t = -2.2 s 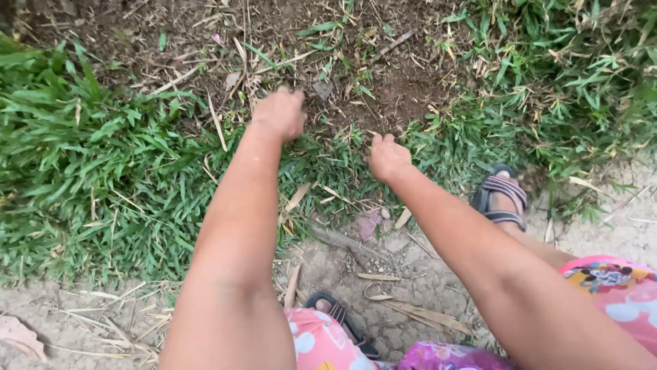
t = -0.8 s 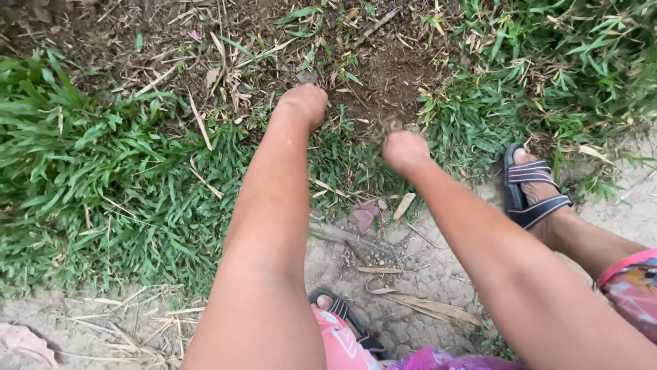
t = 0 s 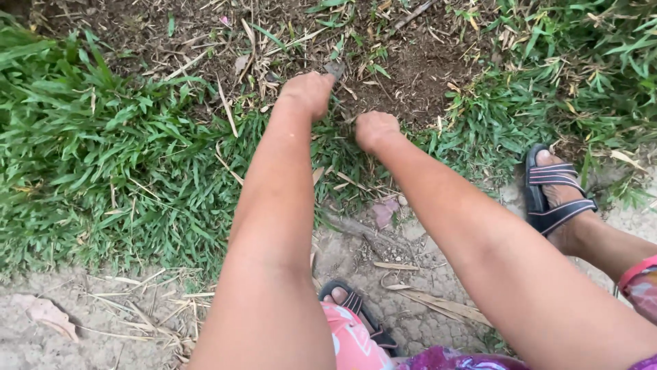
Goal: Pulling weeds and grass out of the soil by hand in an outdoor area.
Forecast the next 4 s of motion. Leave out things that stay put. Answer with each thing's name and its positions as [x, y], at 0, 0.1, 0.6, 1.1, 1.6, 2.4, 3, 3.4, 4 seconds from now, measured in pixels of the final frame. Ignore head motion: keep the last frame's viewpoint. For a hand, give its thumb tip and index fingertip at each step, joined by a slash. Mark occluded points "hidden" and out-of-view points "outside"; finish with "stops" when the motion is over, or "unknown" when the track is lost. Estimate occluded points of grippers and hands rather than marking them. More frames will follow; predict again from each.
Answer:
bunch of green grass with soil-covered roots: [356, 132] [357, 133] [353, 137] [336, 138] [368, 178] [372, 161] [395, 175] [392, 163] [410, 151]
left hand: [317, 98]/[324, 86] [319, 100]/[326, 89] [311, 99]/[317, 92] [314, 99]/[317, 91] [330, 106]/[337, 99] [364, 131]/[366, 129] [368, 130]/[369, 131] [374, 125]/[374, 125] [374, 127]/[375, 126]
right hand: [361, 131]/[366, 127] [364, 133]/[364, 133] [355, 145]/[360, 151] [341, 135]/[343, 124] [373, 183]/[375, 178] [367, 151]/[373, 153] [396, 189]/[402, 189] [404, 168]/[400, 138] [419, 149]/[420, 151]

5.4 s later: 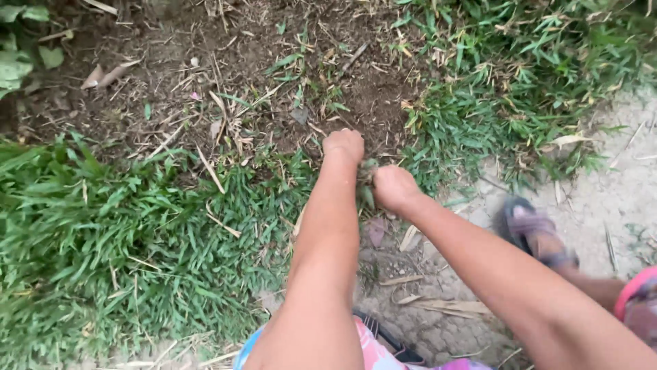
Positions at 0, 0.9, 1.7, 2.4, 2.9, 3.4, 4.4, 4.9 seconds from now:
bunch of green grass with soil-covered roots: [368, 180] [385, 127] [392, 133] [393, 135] [407, 125] [382, 176] [397, 115] [402, 134]
left hand: [350, 144]/[348, 143] [345, 143]/[343, 140] [370, 134]/[366, 134] [341, 146]/[338, 146] [341, 141]/[338, 143] [360, 137]/[355, 138] [357, 135]/[353, 137] [348, 139]/[345, 138]
right hand: [367, 194]/[378, 191] [395, 118]/[396, 119] [404, 144]/[404, 124] [410, 117]/[418, 105] [415, 122]/[418, 121] [385, 169]/[386, 163] [408, 116]/[410, 115] [406, 146]/[412, 146]

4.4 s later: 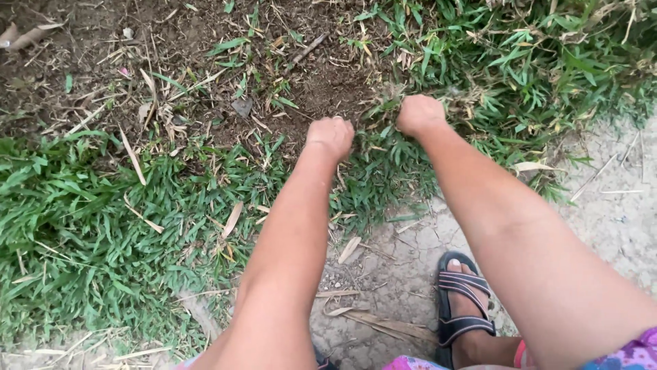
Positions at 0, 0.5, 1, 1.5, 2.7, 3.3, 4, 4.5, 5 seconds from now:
bunch of green grass with soil-covered roots: [393, 115] [396, 138] [393, 144] [410, 122] hidden hidden hidden hidden hidden
bunch of green weeds and dry blades: hidden hidden hidden hidden hidden [416, 155] [416, 155] [416, 151] [394, 144]
left hand: [344, 136]/[341, 137] [334, 139]/[332, 137] [365, 128]/[361, 128] [331, 146]/[329, 143] [347, 160]/[348, 150] [409, 107]/[382, 111] [399, 121]/[385, 130] [404, 147]/[396, 157] [378, 142]/[356, 131]
right hand: [405, 118]/[408, 116] [399, 153]/[406, 153] [400, 152]/[424, 112] [419, 127]/[425, 120] unknown

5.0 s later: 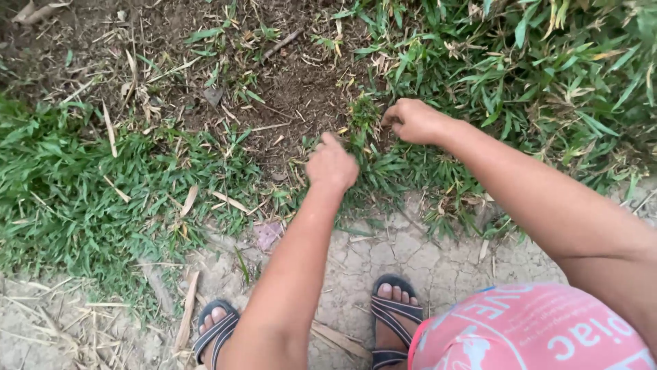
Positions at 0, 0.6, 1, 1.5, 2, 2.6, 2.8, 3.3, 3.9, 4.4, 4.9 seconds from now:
bunch of green weeds and dry blades: [351, 159] [348, 171] [376, 166] [370, 159] [348, 181] [354, 183] [357, 191] [331, 177] [338, 191] [340, 210] [335, 196]
left hand: [344, 155]/[326, 142] [346, 172]/[344, 179] [378, 196]/[380, 178] [375, 164]/[370, 159] [344, 183]/[344, 179] [350, 183]/[349, 187] [355, 191]/[354, 192] [319, 167]/[321, 166] [330, 190]/[331, 190] [328, 215]/[325, 216] [198, 160]/[198, 156]
right hand: [397, 127]/[387, 124] [397, 133]/[388, 130] [392, 135]/[375, 125] [389, 136]/[366, 119] [393, 142]/[380, 144] [350, 172]/[350, 174] [361, 177]/[366, 182] [354, 177]/[342, 173] [344, 186]/[348, 186] [335, 179]/[345, 198] [343, 190]/[347, 183]

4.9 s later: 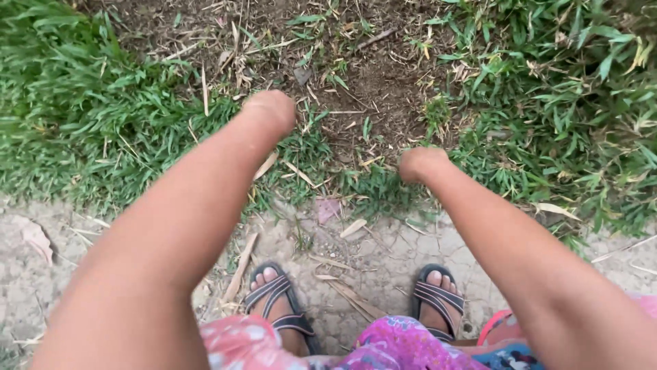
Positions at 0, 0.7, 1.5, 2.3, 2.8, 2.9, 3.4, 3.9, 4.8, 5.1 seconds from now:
bunch of green weeds and dry blades: [402, 173] [355, 168] [318, 152] [303, 139] [305, 160] [303, 164] [280, 126] [276, 133] [263, 133] [264, 117]
left hand: [285, 118]/[282, 115] [301, 109]/[301, 105] [305, 144]/[305, 144] [289, 118]/[287, 115] [300, 142]/[299, 139] [292, 148]/[292, 148] [264, 121]/[263, 116] [263, 136]/[265, 136] [227, 105]/[227, 103] [233, 113]/[235, 116]
right hand: [406, 171]/[407, 167] [366, 163]/[365, 167] [323, 145]/[326, 142] [305, 141]/[312, 129] [310, 168]/[312, 164] [313, 172]/[312, 164] [286, 140]/[282, 106] [280, 133]/[277, 124] [252, 103]/[247, 108] [253, 89]/[248, 94]

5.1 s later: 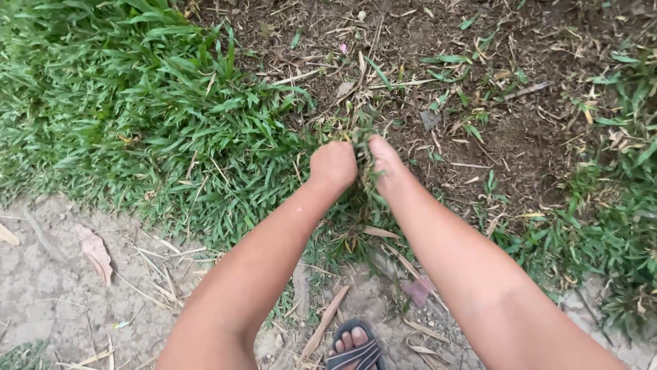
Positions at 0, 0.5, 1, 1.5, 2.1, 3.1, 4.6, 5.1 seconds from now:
bunch of green weeds and dry blades: [365, 164] [362, 183] [425, 202] [430, 206] [379, 233] outside hidden hidden
left hand: [343, 161]/[342, 164] [347, 191]/[347, 189] [407, 232]/[403, 214] [357, 182]/[377, 161] [357, 179]/[348, 153] [624, 213]/[620, 203] [315, 128]/[317, 110] [292, 122]/[290, 114]
right hand: [361, 135]/[353, 138] [363, 163]/[353, 166] [423, 175]/[421, 185] [407, 215]/[416, 211] [388, 242]/[374, 217] outside [373, 177]/[362, 159] [346, 134]/[334, 112]

